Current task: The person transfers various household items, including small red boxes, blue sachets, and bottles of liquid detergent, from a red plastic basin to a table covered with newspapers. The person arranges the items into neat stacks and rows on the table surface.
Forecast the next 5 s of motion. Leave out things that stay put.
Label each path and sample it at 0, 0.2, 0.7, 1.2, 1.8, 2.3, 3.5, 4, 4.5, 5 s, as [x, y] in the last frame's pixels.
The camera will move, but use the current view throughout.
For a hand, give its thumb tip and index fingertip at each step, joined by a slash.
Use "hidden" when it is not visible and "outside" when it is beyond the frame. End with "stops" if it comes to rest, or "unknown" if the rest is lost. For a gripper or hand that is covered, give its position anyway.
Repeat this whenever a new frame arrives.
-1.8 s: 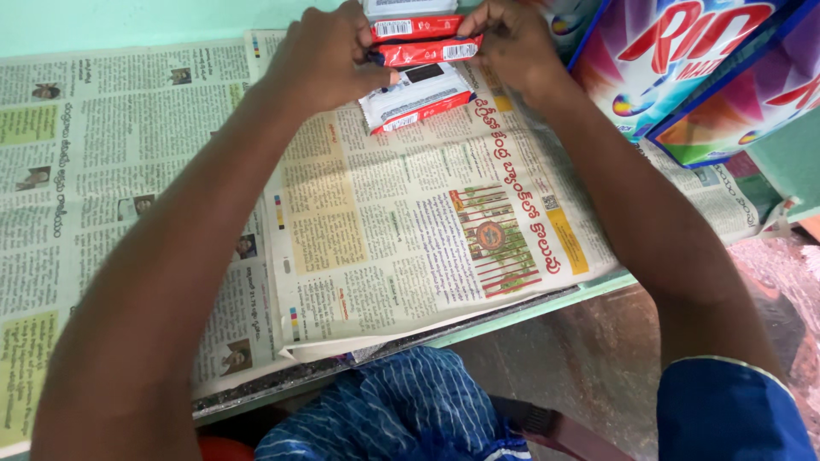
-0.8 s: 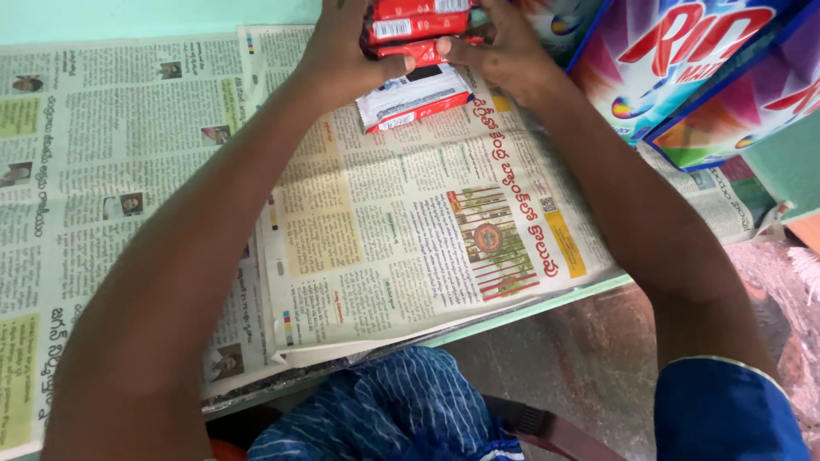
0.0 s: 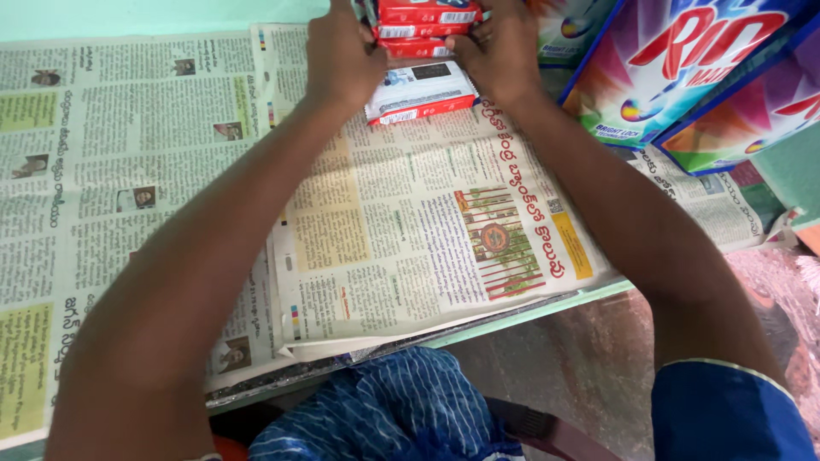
red and white soap bar: [420, 93] [420, 93] [425, 92] [427, 3] [403, 4] hidden hidden hidden hidden hidden
red and white soap bar: hidden hidden hidden hidden hidden hidden outside outside outside [216, 434]
left hand: [380, 43]/[361, 15] [386, 40]/[362, 8] [391, 144]/[375, 93] [393, 16]/[376, 1] [369, 35]/outside outside outside outside outside outside
right hand: [451, 38]/[467, 2] [455, 33]/outside [451, 123]/[444, 73] [467, 22]/[486, 10] [432, 43]/outside [168, 435]/[112, 392] outside outside outside outside/[196, 440]

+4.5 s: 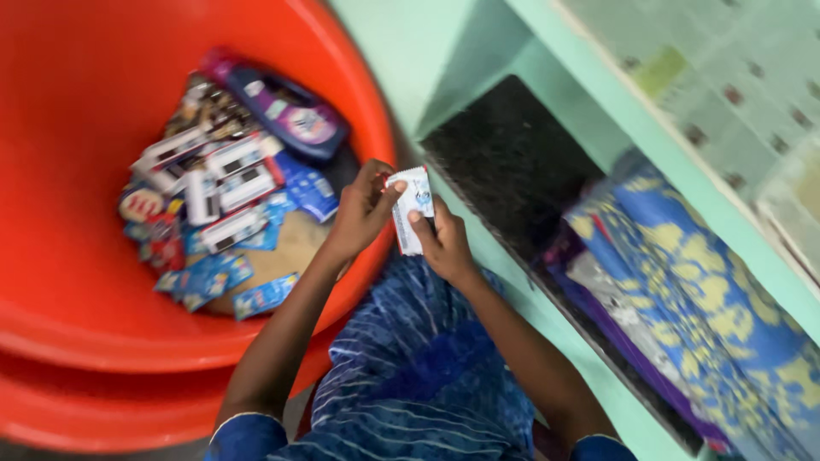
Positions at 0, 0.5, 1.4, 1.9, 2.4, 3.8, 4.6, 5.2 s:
red and white soap bar: [411, 209] [647, 250] hidden hidden hidden hidden hidden hidden
red and white soap bar: [234, 229] [234, 229] [234, 229] [234, 229] [234, 229] [234, 229] [268, 216] [378, 139]
left hand: [404, 186]/[395, 178] [681, 241]/[710, 201] outside outside outside [315, 245]/[296, 220] [274, 229]/[253, 203] [381, 147]/[360, 103]
right hand: [413, 213]/[414, 197] [663, 267]/[676, 240] unknown

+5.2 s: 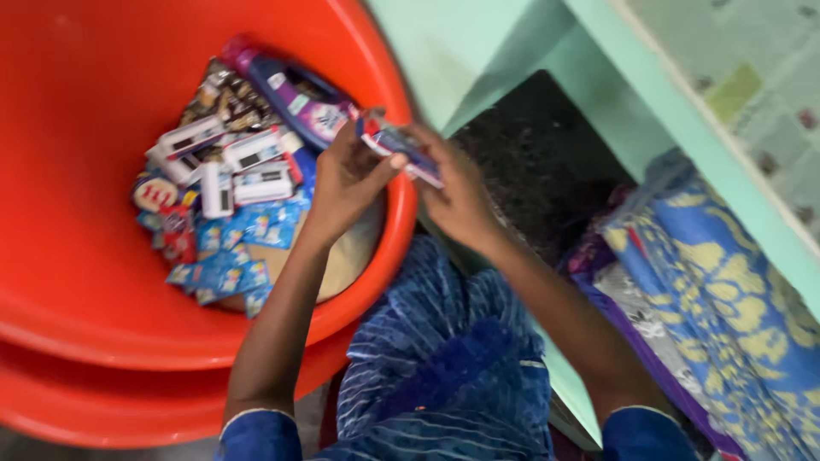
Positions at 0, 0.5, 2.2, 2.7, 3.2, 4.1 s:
red and white soap bar: [401, 151] outside outside hidden hidden hidden
left hand: [403, 158]/[381, 109] [619, 43]/outside outside outside outside [294, 253]/[266, 228]
right hand: [417, 174]/[408, 127] [636, 12]/outside outside unknown

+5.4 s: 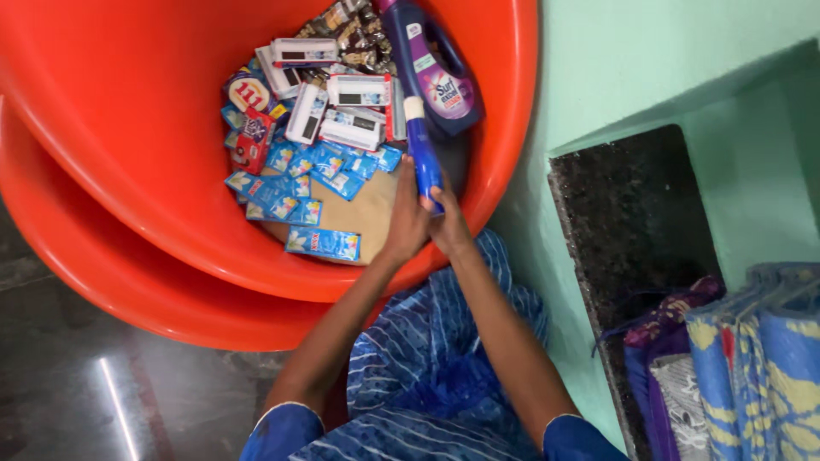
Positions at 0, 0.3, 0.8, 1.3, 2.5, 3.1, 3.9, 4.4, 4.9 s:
blue Ujala bottle: [424, 160] [494, 165] outside outside outside outside outside outside outside
left hand: [431, 196]/[407, 158] [513, 275]/[496, 199] outside outside outside outside outside outside outside
right hand: [436, 189]/[426, 167] [539, 210]/[471, 180] outside outside outside outside outside outside outside

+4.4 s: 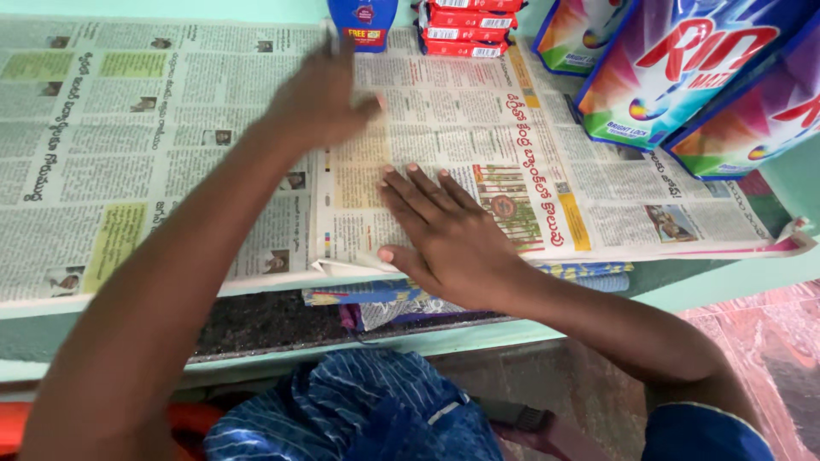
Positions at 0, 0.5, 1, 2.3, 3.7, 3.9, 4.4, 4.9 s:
blue Ujala bottle: [363, 19] [374, 17] [343, 17] stops
left hand: [376, 102]/[346, 33] [363, 67]/[377, 21] [378, 170]/[379, 123] outside outside outside outside [401, 445]/[404, 419]
right hand: [386, 254]/[389, 187] [387, 245]/[388, 181] [387, 247]/[384, 188] outside outside outside outside outside

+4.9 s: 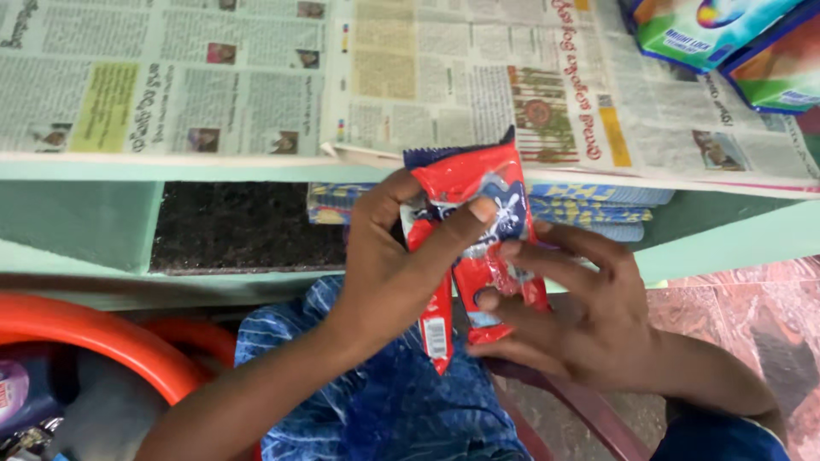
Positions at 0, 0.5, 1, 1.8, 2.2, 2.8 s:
red Surf Excel soap bar: [484, 230] [558, 95] outside outside outside hidden
red and white soap bar: [430, 295] [534, 202] [527, 14] outside outside outside
left hand: [483, 211]/[483, 197] [554, 85]/[536, 59] outside outside outside outside
right hand: [494, 313]/[489, 290] [573, 198]/[590, 164] unknown

